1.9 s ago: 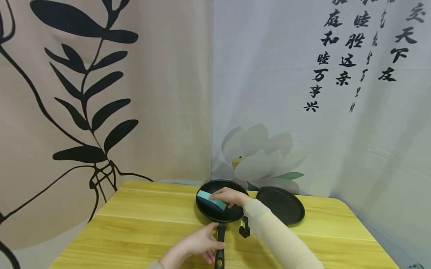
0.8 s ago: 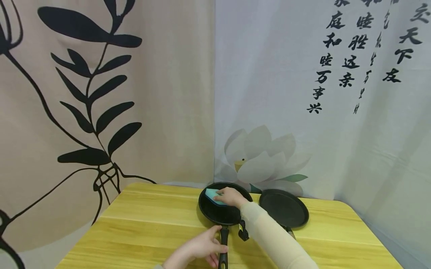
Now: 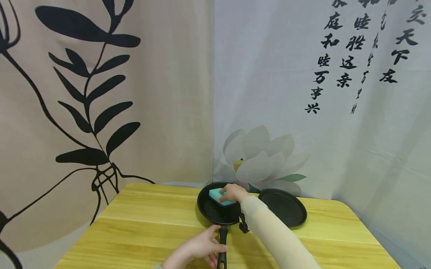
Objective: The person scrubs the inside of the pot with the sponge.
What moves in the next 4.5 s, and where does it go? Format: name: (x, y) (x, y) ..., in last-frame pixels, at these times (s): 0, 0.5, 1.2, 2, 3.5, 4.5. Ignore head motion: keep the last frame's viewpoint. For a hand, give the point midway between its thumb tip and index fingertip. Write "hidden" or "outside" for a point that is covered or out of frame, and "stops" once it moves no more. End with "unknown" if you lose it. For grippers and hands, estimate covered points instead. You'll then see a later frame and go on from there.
turquoise sponge: (221, 197) (223, 198) (226, 199) (229, 203) (229, 208) (225, 210)
right hand: (215, 197) (218, 198) (222, 201) (225, 205) (225, 212) (222, 214)

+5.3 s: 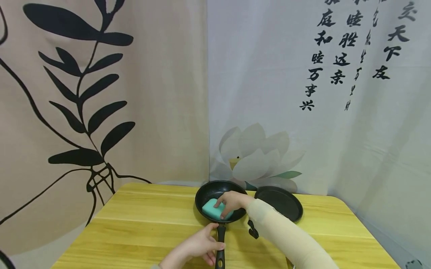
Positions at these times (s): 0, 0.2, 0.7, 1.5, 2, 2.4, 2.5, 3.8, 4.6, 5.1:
turquoise sponge: (216, 209) (215, 209) (213, 206) (213, 200) (215, 198) (218, 198) (219, 198) (224, 203) (227, 193) (239, 182)
right hand: (213, 213) (212, 213) (209, 209) (208, 203) (211, 200) (213, 199) (214, 199) (221, 207) (224, 195) (235, 183)

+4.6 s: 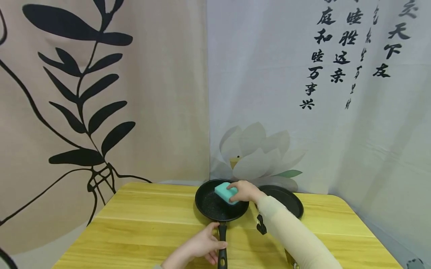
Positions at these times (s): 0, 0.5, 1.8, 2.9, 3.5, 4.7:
turquoise sponge: (227, 193) (239, 181) (280, 181) (310, 190) (317, 198) (318, 205)
right hand: (224, 195) (236, 182) (276, 181) (306, 192) (314, 200) (314, 206)

